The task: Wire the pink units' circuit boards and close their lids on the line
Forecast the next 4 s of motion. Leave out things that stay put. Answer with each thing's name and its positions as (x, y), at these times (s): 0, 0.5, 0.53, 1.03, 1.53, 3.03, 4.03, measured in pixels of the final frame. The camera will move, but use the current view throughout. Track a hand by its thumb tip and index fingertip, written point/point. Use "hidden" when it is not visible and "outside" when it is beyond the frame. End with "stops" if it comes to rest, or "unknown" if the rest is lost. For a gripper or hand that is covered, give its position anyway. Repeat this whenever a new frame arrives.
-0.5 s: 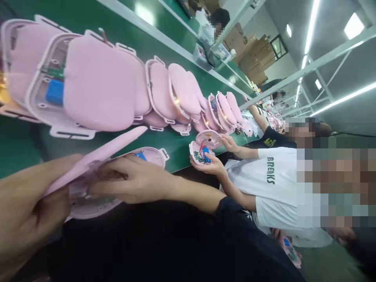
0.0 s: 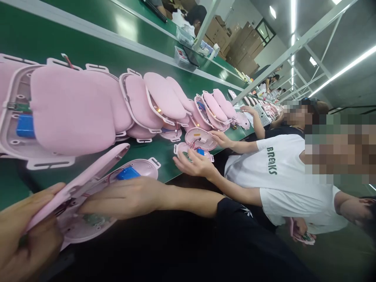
pink unit with padded lid and circuit board: (94, 196) (109, 185) (102, 186) (97, 188) (95, 184) (111, 192) (103, 182)
right hand: (101, 201)/(82, 214) (102, 199)/(92, 206) (103, 198)/(92, 204) (104, 200)/(105, 202) (77, 209)/(85, 204) unknown

